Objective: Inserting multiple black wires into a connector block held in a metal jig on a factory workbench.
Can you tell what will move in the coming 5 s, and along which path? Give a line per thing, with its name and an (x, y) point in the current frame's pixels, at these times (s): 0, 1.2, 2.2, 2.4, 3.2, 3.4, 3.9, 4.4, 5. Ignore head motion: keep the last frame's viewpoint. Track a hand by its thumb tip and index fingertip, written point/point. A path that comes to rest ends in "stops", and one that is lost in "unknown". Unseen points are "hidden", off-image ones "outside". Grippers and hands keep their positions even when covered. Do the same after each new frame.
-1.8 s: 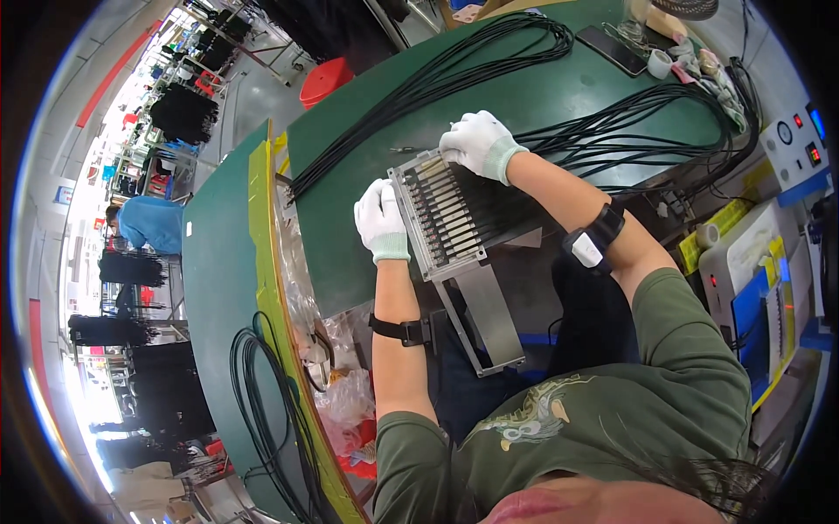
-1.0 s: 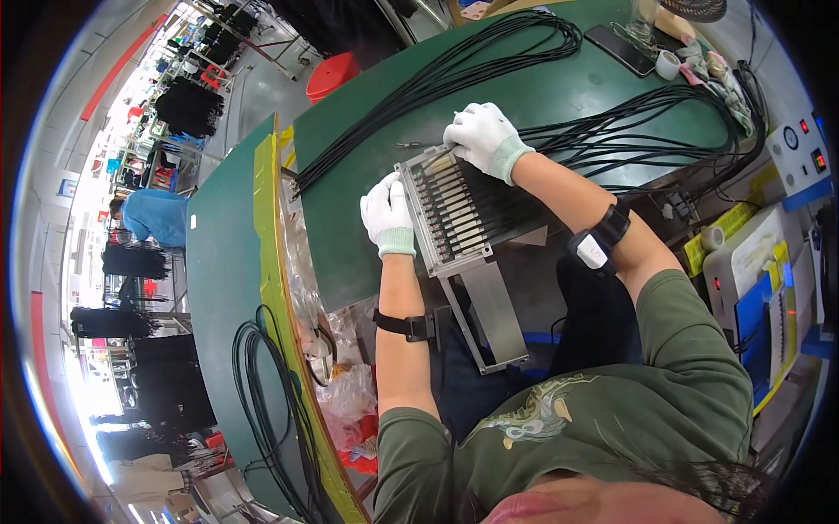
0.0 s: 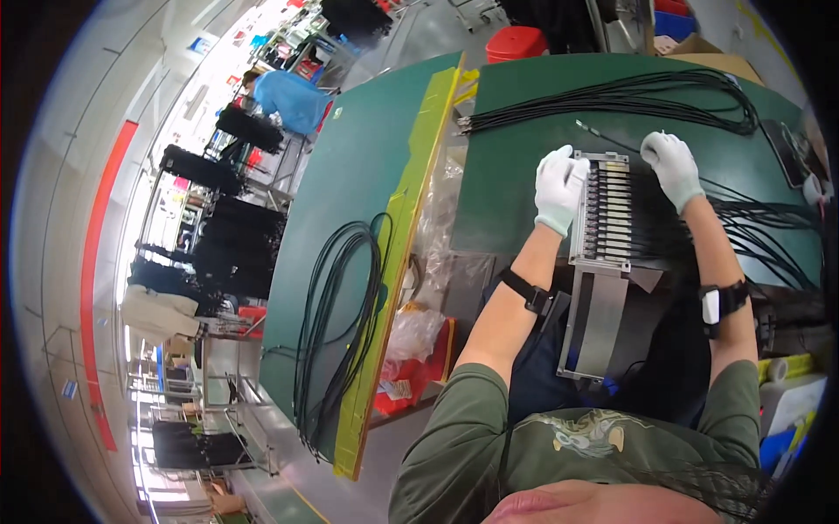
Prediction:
black cable with metal plug: (606, 138) (612, 162) (619, 166) (617, 165) (625, 166) (625, 166) hidden hidden hidden
hinged metal jig lid: (594, 324) (594, 324) (594, 324) (594, 324) (594, 324) (594, 327) (610, 198) (608, 204) (603, 207)
left hand: (589, 170)/(585, 156) (560, 166)/(565, 158) (565, 162)/(571, 159) (564, 161)/(570, 159) (563, 203)/(565, 184) (568, 208)/(568, 187) (561, 215)/(563, 193) (555, 212)/(558, 192) (563, 210)/(561, 191)
right hand: (649, 154)/(651, 153) (623, 174)/(622, 166) (629, 165)/(624, 162) (627, 170)/(618, 168) (623, 313)/(590, 295) (609, 315)/(578, 307) (624, 194)/(628, 164) (605, 215)/(608, 183) (600, 228)/(603, 178)

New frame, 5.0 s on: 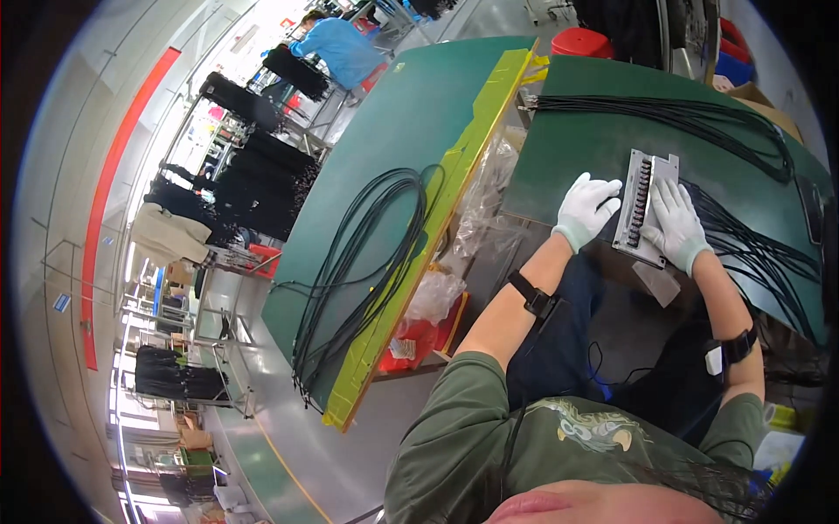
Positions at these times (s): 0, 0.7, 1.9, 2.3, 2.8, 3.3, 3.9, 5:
right hand: (644, 228)/(656, 183) (645, 232)/(656, 188) (649, 233)/(655, 189) (652, 238)/(659, 195) (664, 241)/(670, 204) (660, 237)/(663, 203) (655, 241)/(665, 201) (704, 332)/(718, 300)

